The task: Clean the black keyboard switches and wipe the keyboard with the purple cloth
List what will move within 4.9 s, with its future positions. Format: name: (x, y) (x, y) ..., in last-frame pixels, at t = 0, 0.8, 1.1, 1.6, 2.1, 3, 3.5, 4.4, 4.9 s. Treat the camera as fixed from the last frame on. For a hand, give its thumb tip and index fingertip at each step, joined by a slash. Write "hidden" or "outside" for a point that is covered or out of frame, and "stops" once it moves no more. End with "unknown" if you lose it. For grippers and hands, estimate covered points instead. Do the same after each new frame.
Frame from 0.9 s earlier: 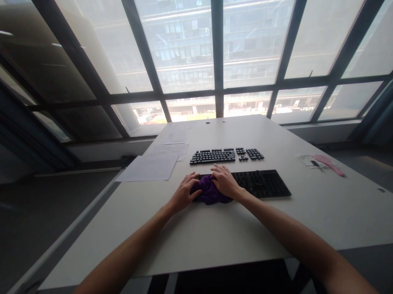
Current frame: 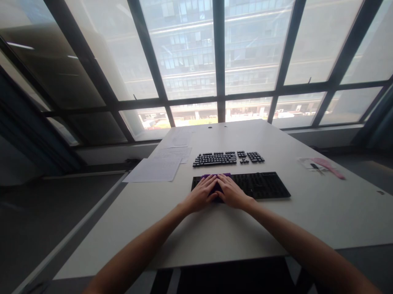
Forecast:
left hand: (216, 195)/(219, 180) (218, 202)/(218, 183) (218, 203)/(218, 184) (218, 203)/(217, 184) (218, 203)/(220, 186) (218, 203)/(220, 184) (217, 201)/(221, 189) (217, 200)/(224, 194) (217, 200)/(222, 185)
right hand: (217, 191)/(215, 179) (215, 197)/(219, 180) (218, 196)/(228, 180) (222, 199)/(232, 183) (220, 199)/(218, 187) (219, 201)/(217, 187) (220, 198)/(218, 194) (220, 197)/(218, 195) (220, 197)/(217, 184)

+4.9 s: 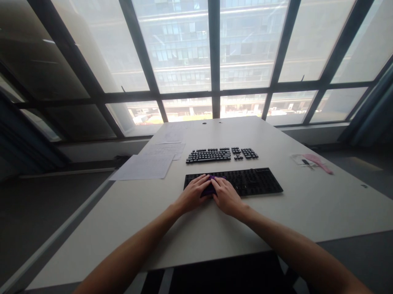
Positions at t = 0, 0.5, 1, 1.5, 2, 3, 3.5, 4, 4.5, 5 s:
purple cleaning cloth: (210, 186) (212, 188) (211, 193) (214, 183) (218, 176) (211, 179) (213, 184) (215, 189) (217, 191) (216, 186)
left hand: (210, 196)/(215, 181) (212, 195)/(217, 191) (205, 184)/(209, 180) (202, 179)/(206, 174) (203, 200)/(199, 172) (204, 200)/(201, 172) (206, 187)/(206, 172) (207, 183)/(208, 178) (212, 190)/(216, 179) (217, 200)/(216, 180)
right hand: (213, 193)/(210, 180) (214, 194)/(213, 190) (219, 185)/(217, 181) (223, 171)/(223, 162) (214, 182)/(211, 173) (211, 186)/(207, 180) (219, 177)/(217, 169) (218, 177)/(215, 175) (220, 178)/(217, 174) (211, 192)/(214, 176)

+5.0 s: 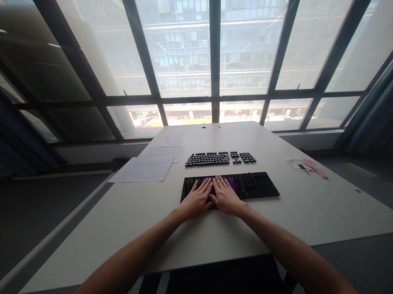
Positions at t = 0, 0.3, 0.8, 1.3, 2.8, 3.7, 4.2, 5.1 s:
purple cleaning cloth: (215, 189) (215, 187) (213, 189) (214, 188) (215, 188) (217, 188) (219, 171) (219, 184)
right hand: (210, 195)/(213, 179) (209, 200)/(211, 180) (210, 204)/(208, 183) unknown

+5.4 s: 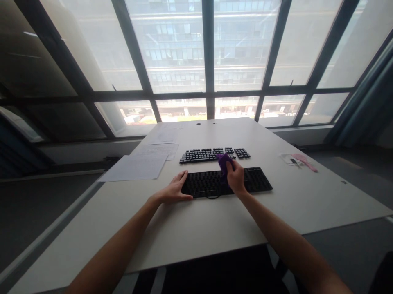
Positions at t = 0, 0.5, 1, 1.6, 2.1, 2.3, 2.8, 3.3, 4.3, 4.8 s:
purple cleaning cloth: (225, 163) (223, 175) (220, 178) (216, 179) (211, 186) (212, 187) (228, 182) (226, 179) (228, 187) (236, 175)
left hand: (192, 199)/(187, 171) (193, 199)/(188, 172) (191, 199)/(187, 172) (207, 194)/(210, 178) (208, 195)/(210, 188) (207, 192)/(210, 191) (229, 185)/(230, 174) (229, 193)/(228, 177) (223, 181)/(227, 179) (232, 171)/(236, 168)
right hand: (228, 162)/(225, 165) (213, 180)/(211, 172) (205, 186)/(203, 179) (209, 183)/(203, 179) (213, 179)/(211, 178) (215, 179)/(213, 178) (230, 179)/(227, 172) (230, 192)/(227, 176) (235, 182)/(233, 180) (239, 169)/(236, 164)

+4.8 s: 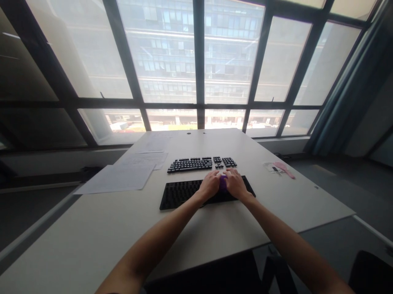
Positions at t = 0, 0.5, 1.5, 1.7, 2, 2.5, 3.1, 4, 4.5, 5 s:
purple cleaning cloth: (223, 183) (222, 180) (232, 184) (233, 185) (238, 184) (241, 184) (246, 189) (242, 186) (242, 182) (236, 185)
left hand: (219, 179)/(223, 176) (223, 188)/(224, 178) (233, 196)/(234, 185) (230, 195)/(234, 186) (236, 195)/(239, 185) (238, 200)/(239, 187) (239, 204)/(243, 189) (240, 204)/(240, 188) (216, 192)/(214, 179) (179, 202)/(177, 184)
right hand: (226, 177)/(223, 172) (223, 183)/(221, 177) (235, 196)/(230, 184) (235, 192)/(231, 188) (241, 186)/(237, 186) (240, 191)/(238, 183) (242, 198)/(239, 186) (243, 192)/(241, 184) (247, 185)/(245, 179) (238, 188)/(235, 182)

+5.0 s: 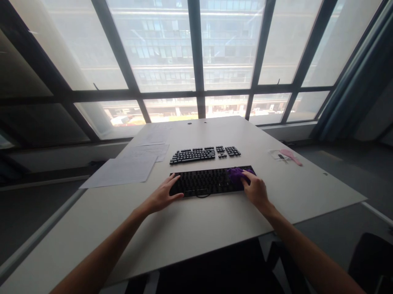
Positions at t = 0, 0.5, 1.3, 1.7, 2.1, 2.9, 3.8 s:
purple cleaning cloth: (240, 175) (200, 196) (183, 201) (180, 197) (184, 191) (187, 188) (186, 189)
left hand: (183, 193)/(179, 175) (179, 187)/(185, 181) (178, 195)/(185, 184) (180, 199)/(185, 186) (180, 191)/(185, 182) (183, 189)/(187, 182) (187, 197)/(189, 183)
right hand: (242, 177)/(239, 172) (206, 185)/(202, 180) (182, 191)/(181, 188) (182, 198)/(183, 195) (187, 185)/(185, 185) (192, 183)/(187, 180) (187, 186)/(188, 187)

